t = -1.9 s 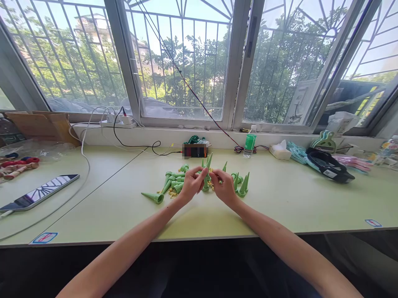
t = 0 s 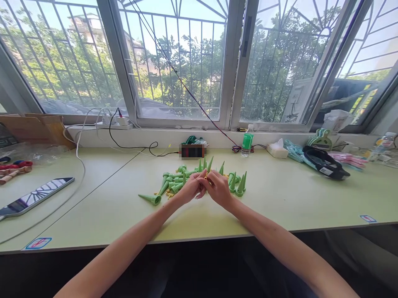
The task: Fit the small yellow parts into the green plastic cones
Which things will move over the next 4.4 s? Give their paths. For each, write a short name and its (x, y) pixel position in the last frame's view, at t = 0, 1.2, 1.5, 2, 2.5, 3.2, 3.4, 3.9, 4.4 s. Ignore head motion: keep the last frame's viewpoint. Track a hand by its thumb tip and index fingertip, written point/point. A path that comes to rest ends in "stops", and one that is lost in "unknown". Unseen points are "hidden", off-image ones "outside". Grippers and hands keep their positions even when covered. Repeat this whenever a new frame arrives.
green plastic cone: (208, 168) (207, 167) (206, 167) (200, 168) (205, 173) (203, 174) stops
left hand: (209, 171)/(205, 184) (207, 171)/(206, 185) (204, 167)/(206, 190) (205, 172)/(202, 176) (208, 182)/(200, 186) (205, 190)/(197, 195) (205, 191)/(196, 196) (206, 190)/(198, 194) (206, 184)/(199, 191)
right hand: (202, 179)/(208, 186) (203, 180)/(209, 187) (203, 178)/(210, 186) (210, 173)/(209, 179) (220, 165)/(216, 174) (212, 174)/(212, 184) (212, 177)/(212, 186) (213, 186)/(214, 190) (212, 190)/(212, 189)

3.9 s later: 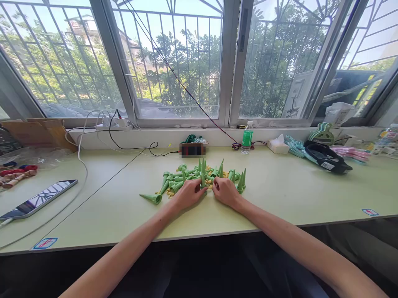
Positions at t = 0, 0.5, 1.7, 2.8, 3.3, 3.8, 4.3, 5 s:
right hand: (214, 184)/(215, 188) (213, 188)/(213, 187) (214, 179)/(215, 182) (214, 180)/(214, 184) (212, 179)/(212, 183) (210, 180)/(211, 184) (209, 180)/(211, 185) (207, 183)/(207, 184)

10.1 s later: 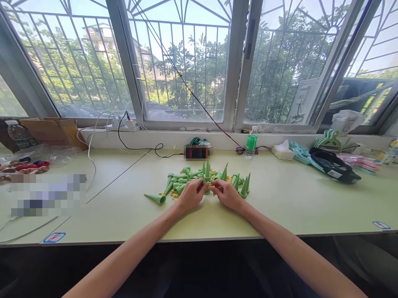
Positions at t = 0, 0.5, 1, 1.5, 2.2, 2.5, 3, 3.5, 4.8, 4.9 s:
right hand: (210, 187)/(212, 190) (211, 186)/(216, 195) (211, 187)/(213, 187) (212, 186)/(216, 192) (211, 187)/(214, 191) (212, 186)/(216, 194) (211, 189)/(215, 193) (210, 190)/(218, 196) (210, 191)/(214, 195) (210, 191)/(214, 196)

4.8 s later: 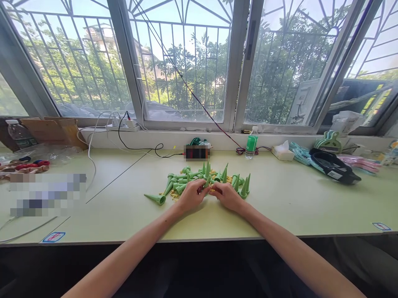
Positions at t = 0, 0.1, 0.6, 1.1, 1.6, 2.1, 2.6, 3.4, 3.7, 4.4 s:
left hand: (210, 187)/(200, 192) (210, 187)/(201, 193) (210, 187)/(201, 194) (210, 187)/(202, 193) (207, 183)/(202, 192) (208, 185)/(202, 192) (211, 188)/(208, 191) stops
right hand: (210, 192)/(214, 196) (210, 191)/(214, 196) (210, 192)/(215, 197) (210, 192)/(215, 197) (210, 191)/(219, 197) (208, 195)/(221, 201) (208, 196)/(221, 202) (206, 200)/(219, 204) (206, 200)/(217, 205) (208, 196)/(220, 202)

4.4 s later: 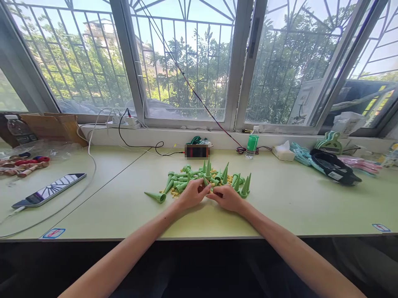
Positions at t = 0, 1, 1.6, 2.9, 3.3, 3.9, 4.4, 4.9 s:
left hand: (211, 186)/(207, 191) (208, 181)/(202, 192) (210, 185)/(208, 189) (206, 179)/(198, 188) (205, 183)/(199, 189) (204, 184)/(198, 189) (201, 182)/(198, 186) (198, 181)/(195, 185)
right hand: (208, 195)/(220, 201) (208, 192)/(219, 201) (208, 194)/(219, 202) (218, 179)/(222, 191) (217, 188)/(221, 191) (219, 190)/(219, 192) (215, 192)/(216, 196) (214, 193)/(215, 196)

